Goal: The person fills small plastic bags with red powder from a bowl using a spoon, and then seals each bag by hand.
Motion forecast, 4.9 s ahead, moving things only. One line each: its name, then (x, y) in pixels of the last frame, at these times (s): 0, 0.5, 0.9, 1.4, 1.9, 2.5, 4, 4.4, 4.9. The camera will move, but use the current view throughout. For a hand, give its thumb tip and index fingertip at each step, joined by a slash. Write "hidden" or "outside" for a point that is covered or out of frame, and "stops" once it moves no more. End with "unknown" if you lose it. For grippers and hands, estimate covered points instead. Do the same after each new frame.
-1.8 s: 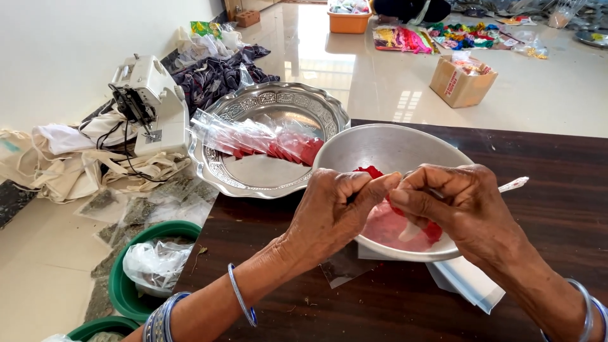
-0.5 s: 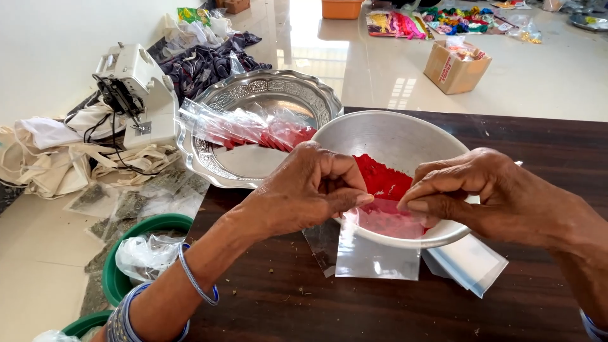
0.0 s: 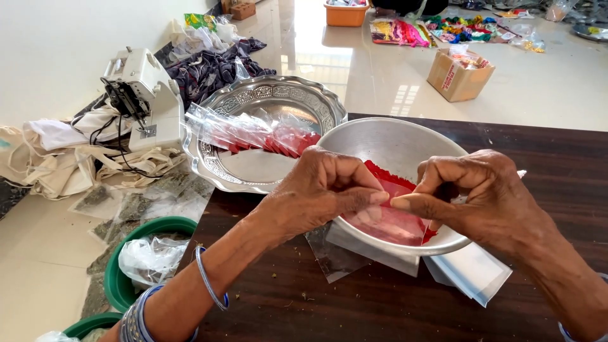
small clear plastic bag: (382, 228) (391, 201) (386, 208) (376, 222) (369, 238) (381, 228) (394, 232) (374, 231) (377, 234)
left hand: (382, 202)/(383, 202) (379, 169)/(373, 192) (372, 162)/(352, 195) (371, 174)/(356, 214) (374, 192)/(381, 229) (365, 174)/(352, 208) (391, 204)/(394, 205) (380, 194)/(375, 207) (381, 183)/(373, 204)
right hand: (404, 208)/(416, 209) (408, 173)/(404, 179) (397, 176)/(399, 183) (380, 186)/(391, 205) (369, 199)/(385, 216) (391, 196)/(382, 196) (404, 173)/(399, 195) (395, 195)/(379, 202) (381, 211)/(373, 209)

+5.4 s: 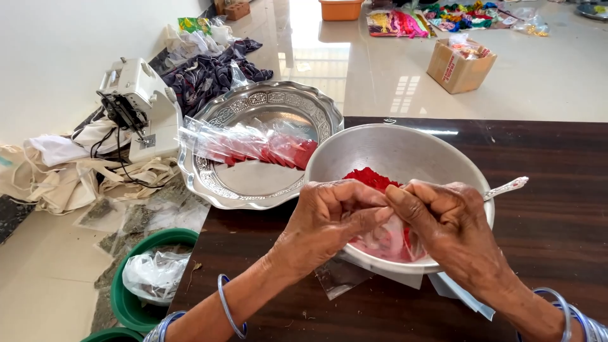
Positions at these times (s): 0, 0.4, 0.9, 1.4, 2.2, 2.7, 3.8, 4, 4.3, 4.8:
small clear plastic bag: (389, 240) (380, 239) (384, 225) (379, 229) (370, 228) (371, 261) (388, 232) (391, 244) (391, 256) (405, 249)
left hand: (385, 210)/(387, 212) (381, 204)/(374, 220) (366, 183)/(366, 212) (356, 181)/(346, 214) (358, 182)/(344, 225) (372, 189)/(371, 241) (369, 183)/(355, 236) (367, 182)/(356, 231) (382, 194)/(374, 233) (359, 172)/(381, 216)
right hand: (396, 204)/(389, 209) (407, 183)/(408, 226) (398, 192)/(390, 197) (394, 190)/(396, 199) (381, 189)/(381, 215) (381, 193)/(399, 214) (406, 182)/(412, 211) (399, 208)/(393, 208) (387, 231)/(373, 219) (404, 207)/(400, 224)

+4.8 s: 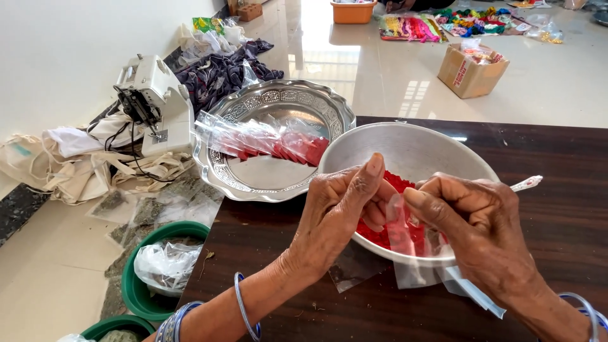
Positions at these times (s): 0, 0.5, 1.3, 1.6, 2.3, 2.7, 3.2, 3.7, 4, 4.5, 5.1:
small clear plastic bag: (414, 239) (403, 234) (385, 238) (392, 237) (413, 223) (409, 210) (388, 205) (381, 201) (389, 204) (393, 200) (388, 204)
left hand: (373, 162)/(391, 207) (404, 209)/(407, 205) (391, 188)/(377, 211) (396, 183)/(376, 208) (395, 211)/(399, 213) (390, 205)/(390, 212) (398, 220)/(381, 223) (399, 222)/(377, 216) (389, 204)/(392, 199) (380, 199)/(395, 200) (378, 212)/(380, 196)
right hand: (414, 199)/(410, 216) (416, 186)/(412, 221) (401, 208)/(392, 219) (400, 214)/(387, 212) (411, 194)/(414, 210) (417, 187)/(414, 206) (439, 168)/(434, 171) (408, 217)/(405, 206) (408, 208)/(410, 201) (429, 189)/(425, 195) (417, 207)/(414, 207)

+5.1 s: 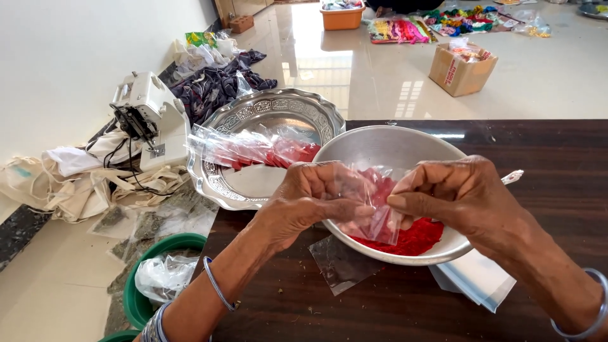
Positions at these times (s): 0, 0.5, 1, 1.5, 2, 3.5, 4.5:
small clear plastic bag: (371, 202) (362, 209) (362, 208) (371, 206) (358, 264) (342, 242) (360, 247)
left hand: (361, 211)/(363, 196) (352, 201)/(356, 186) (350, 200)/(353, 187) (361, 210)/(356, 210) (366, 230)/(363, 223) (363, 290)/(394, 230) (371, 291)/(394, 232)
right hand: (398, 204)/(396, 204) (398, 206)/(400, 214) (407, 196)/(401, 197) (368, 247)/(343, 223) (387, 266)/(352, 224) (397, 278)/(361, 240) (395, 274)/(373, 236)

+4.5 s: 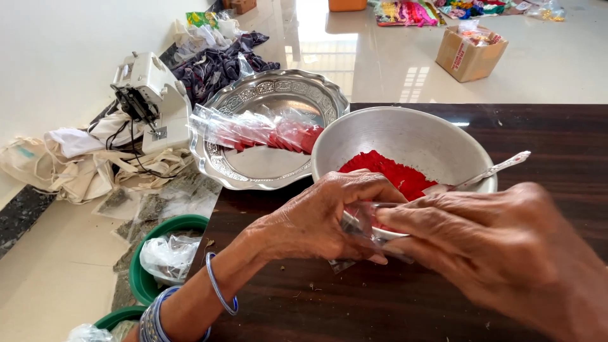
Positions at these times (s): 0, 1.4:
small clear plastic bag: (371, 226) (365, 186)
metal spoon with ornate handle: (480, 177) (446, 162)
left hand: (381, 270)/(406, 211) (380, 218)/(376, 163)
right hand: (406, 253)/(385, 214) (458, 139)/(462, 137)

